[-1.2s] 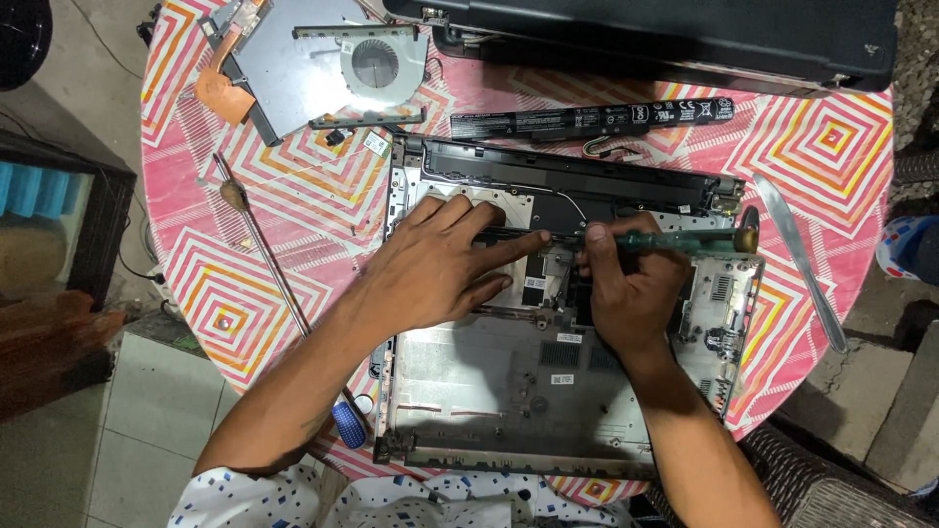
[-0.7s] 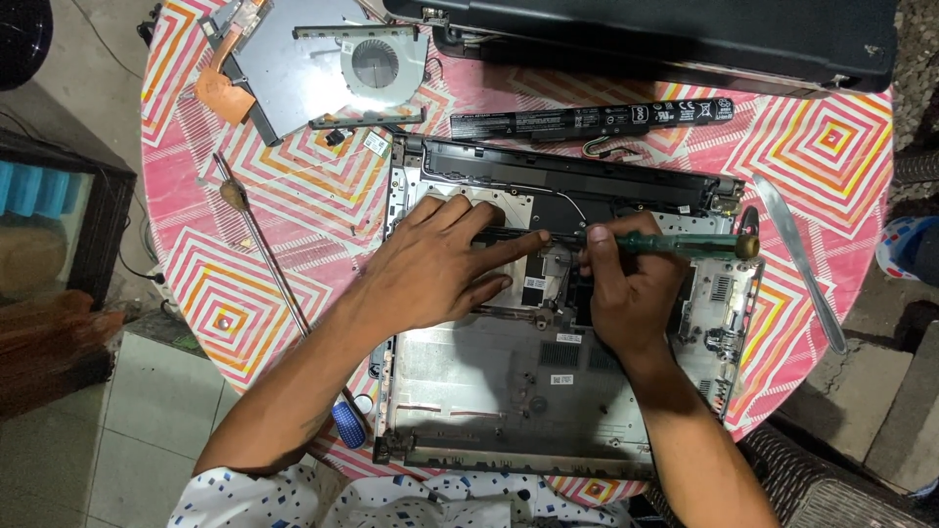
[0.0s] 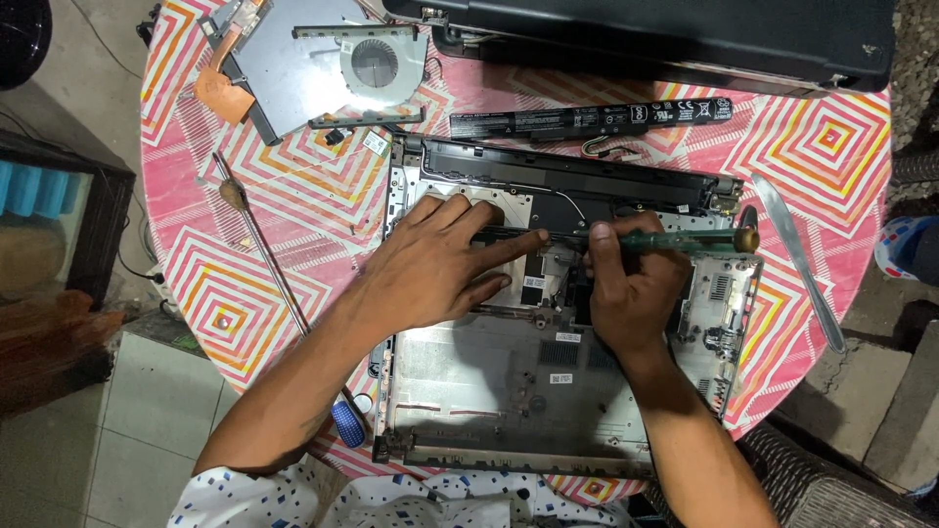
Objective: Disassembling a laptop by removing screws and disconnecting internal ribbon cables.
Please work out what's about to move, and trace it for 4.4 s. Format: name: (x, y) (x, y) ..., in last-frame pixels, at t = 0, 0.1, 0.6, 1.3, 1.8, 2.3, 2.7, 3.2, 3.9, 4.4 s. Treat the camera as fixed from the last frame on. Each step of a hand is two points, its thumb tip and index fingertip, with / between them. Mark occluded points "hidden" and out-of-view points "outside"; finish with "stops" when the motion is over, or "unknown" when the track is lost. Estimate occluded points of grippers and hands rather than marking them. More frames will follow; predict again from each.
green-handled screwdriver: (672, 241) (678, 239) (677, 239) (681, 243) (730, 240) (828, 414) (691, 414) (748, 400) (728, 353) (739, 356)
small black cover plate with white label: hidden hidden hidden hidden hidden (662, 351) (662, 356) (699, 331) (709, 294) (734, 290)
left hand: (507, 278)/(538, 238) (507, 277)/(541, 239) (509, 283)/(548, 237) (514, 273)/(556, 231) (510, 280)/(554, 231) (515, 279)/(550, 235) (516, 287)/(558, 242) stops
right hand: (610, 222)/(599, 236) (616, 221)/(600, 236) (614, 219)/(599, 234) (614, 219)/(599, 229) (676, 222)/(666, 246) (779, 343)/(769, 342) (642, 368)/(678, 358) (713, 344)/(738, 343) (692, 312)/(731, 306) (720, 304)/(756, 302)

